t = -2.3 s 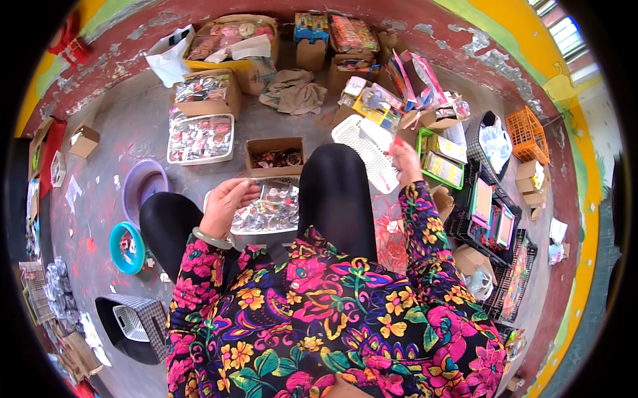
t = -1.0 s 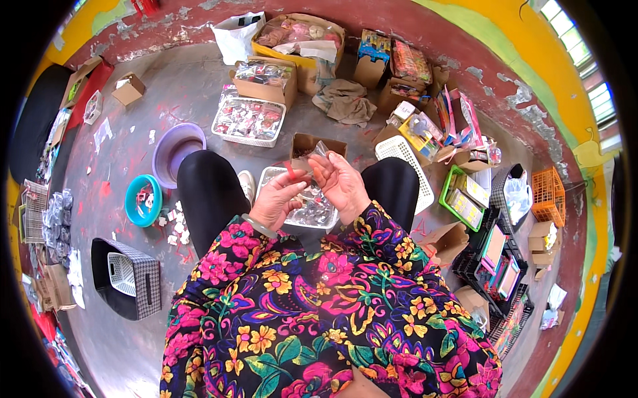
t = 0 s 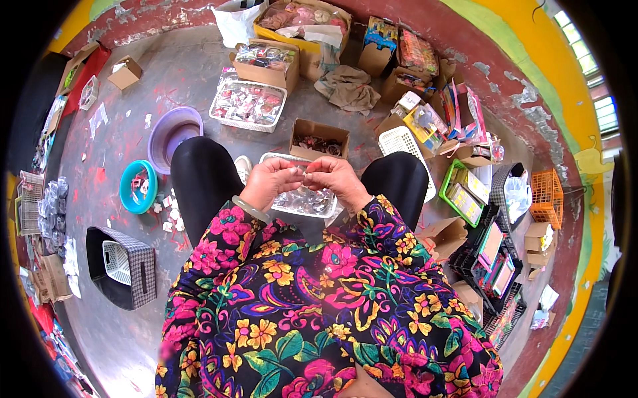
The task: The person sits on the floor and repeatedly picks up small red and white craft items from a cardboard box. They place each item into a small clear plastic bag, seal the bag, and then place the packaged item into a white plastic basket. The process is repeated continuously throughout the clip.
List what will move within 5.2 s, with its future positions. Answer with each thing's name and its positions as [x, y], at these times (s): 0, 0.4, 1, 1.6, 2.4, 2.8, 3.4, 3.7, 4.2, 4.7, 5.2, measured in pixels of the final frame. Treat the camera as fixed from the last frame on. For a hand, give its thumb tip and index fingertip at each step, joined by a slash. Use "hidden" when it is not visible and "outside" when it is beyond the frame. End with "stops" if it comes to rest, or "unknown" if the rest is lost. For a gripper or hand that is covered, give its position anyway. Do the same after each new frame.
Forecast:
small clear plastic bag: [304, 176] [306, 174] [308, 174] [307, 174] [306, 178] [309, 176] [300, 163] [307, 162] [305, 176] [310, 181] [310, 175]
left hand: [293, 168]/[297, 167] [298, 172]/[302, 169] [297, 172]/[302, 172] [301, 176]/[304, 172] [300, 178]/[303, 175] [299, 180]/[304, 175] [289, 171]/[294, 153] [295, 178]/[303, 161] [301, 177]/[304, 165] [301, 178]/[311, 175] [302, 177]/[309, 172]
right hand: [310, 173]/[307, 171] [313, 168]/[309, 169] [314, 168]/[311, 170] [315, 167]/[309, 167] [311, 177]/[308, 173] [313, 168]/[312, 172] [324, 153]/[314, 165] [318, 160]/[310, 163] [319, 183]/[315, 180] [318, 181]/[318, 178] [317, 179]/[322, 174]

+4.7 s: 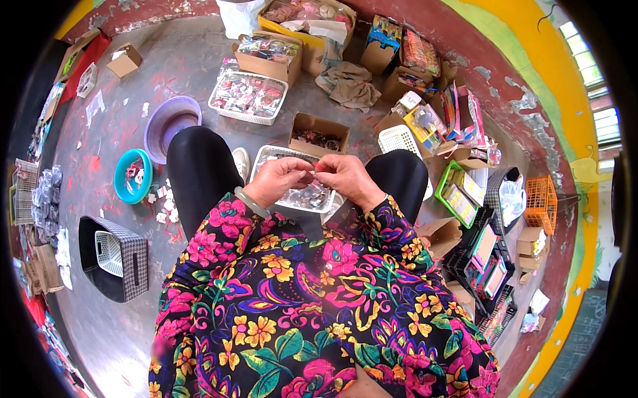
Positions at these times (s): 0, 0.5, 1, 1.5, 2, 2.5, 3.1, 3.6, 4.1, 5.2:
small clear plastic bag: [311, 175] [311, 169] [291, 164] [288, 156] [284, 160] [285, 169] [284, 169] [294, 162] [301, 165] [300, 171]
hair tie with pink and white charms: hidden hidden hidden hidden hidden hidden hidden [319, 112] [337, 150] [323, 168]
left hand: [302, 172]/[312, 169] [303, 170]/[311, 165] [287, 165]/[294, 161] [283, 160]/[289, 157] [279, 159]/[285, 158] [279, 167]/[287, 165] [280, 169]/[288, 169] [289, 163]/[295, 161] [293, 163]/[301, 162] [296, 170]/[311, 164]
right hand: [320, 176]/[319, 172] [318, 173]/[323, 168] [297, 164]/[299, 160] [297, 150]/[300, 146] [335, 126]/[331, 126] [320, 144]/[314, 143] [310, 140]/[312, 141] [324, 114]/[320, 106] [346, 140]/[339, 134] [326, 167]/[319, 140]

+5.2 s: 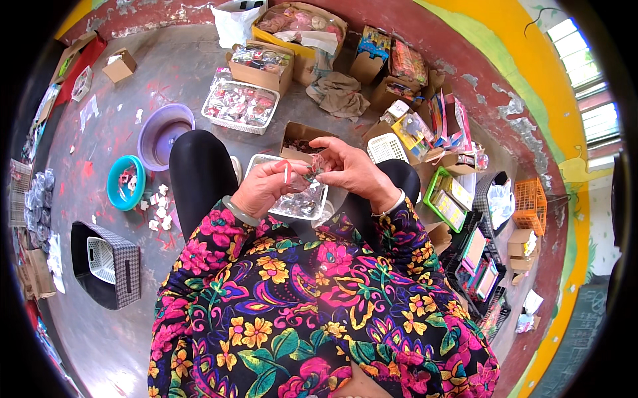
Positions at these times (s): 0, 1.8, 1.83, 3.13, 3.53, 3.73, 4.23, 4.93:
small clear plastic bag: [294, 176] [282, 171] [282, 171] [280, 162] [293, 169] [293, 171] [298, 172] [304, 177]
hair tie with pink and white charms: [316, 172] [302, 182] [302, 183] [317, 167] [306, 151] [302, 155] [305, 162] [309, 168]
left hand: [291, 174]/[304, 169] [277, 173]/[285, 178] [277, 172]/[285, 178] [279, 162]/[285, 165] [298, 165]/[298, 173] [300, 167]/[302, 172] [301, 170]/[307, 171] [306, 169]/[316, 171]
right hand: [320, 172]/[312, 146] [306, 192]/[294, 176] [307, 190]/[294, 175] [325, 159]/[320, 157] [316, 151]/[309, 144] [308, 158]/[302, 150] [314, 162]/[307, 157] [312, 167]/[312, 164]

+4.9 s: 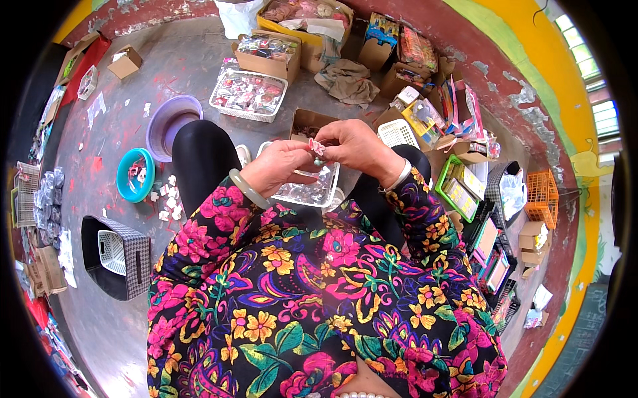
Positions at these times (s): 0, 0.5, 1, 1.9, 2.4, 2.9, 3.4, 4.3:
hair tie with pink and white charms: [316, 152] [313, 153] [308, 155] [317, 157] [318, 166] [318, 157] stops
left hand: [313, 153]/[323, 155] [315, 158]/[325, 155] [310, 152]/[320, 152] [317, 167]/[324, 158] [320, 170]/[326, 159] [320, 170]/[324, 160] [307, 149]/[319, 150] [311, 141]/[322, 141]
right hand: [319, 151]/[319, 148] [318, 156]/[313, 150] [321, 146]/[320, 135] [321, 161]/[320, 151] [318, 151]/[315, 148] [318, 152]/[316, 144] stops

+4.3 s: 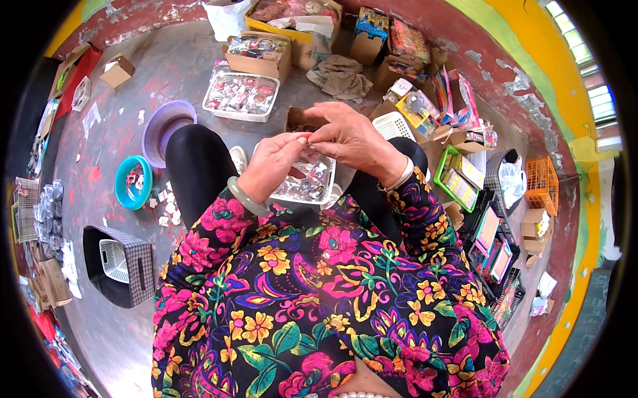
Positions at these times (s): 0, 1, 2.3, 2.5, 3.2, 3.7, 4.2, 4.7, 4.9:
hair tie with pink and white charms: [309, 155] [297, 150] [312, 148] [307, 148] [304, 149] [304, 160] [306, 157] [308, 155] hidden
thin red peel-off strip: hidden hidden hidden hidden hidden hidden hidden [320, 137] [347, 132]
left hand: [303, 138]/[315, 137] [282, 128]/[300, 131] [304, 156]/[308, 146] [307, 160]/[310, 147] [284, 134]/[294, 132] [294, 135]/[304, 131] [304, 145]/[308, 135] [305, 144]/[314, 138] [300, 141]/[309, 138]
right hand: [317, 147]/[310, 137] [310, 149]/[310, 143] [321, 126]/[317, 129] [315, 131]/[312, 130] [316, 138]/[310, 144] [313, 134]/[309, 128] [312, 142]/[314, 140] [327, 135]/[324, 135] [364, 125]/[360, 126]

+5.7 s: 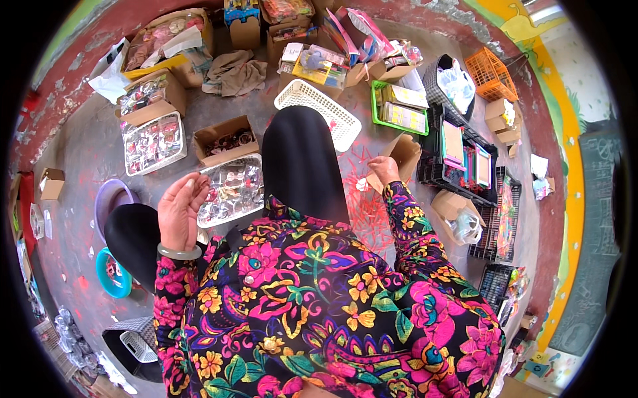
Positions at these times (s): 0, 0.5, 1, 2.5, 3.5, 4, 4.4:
small clear plastic bag: [201, 189] [201, 188] [198, 179] [214, 192] [203, 187] [206, 194] [211, 195]
hair tie with pink and white charms: hidden hidden [200, 177] [218, 194] [202, 189] [212, 199] [215, 195]
left hand: [188, 183]/[196, 175] [187, 181]/[195, 173] [180, 179]/[189, 168] [181, 183]/[198, 174] [188, 185]/[194, 178] [204, 194]/[203, 181] [198, 195]/[199, 187]
right hand: [370, 164]/[370, 162] [380, 174]/[381, 176] [286, 121]/[281, 108] [225, 170]/[217, 172] [209, 172]/[208, 174] [213, 185]/[212, 179] [214, 184]/[211, 180]

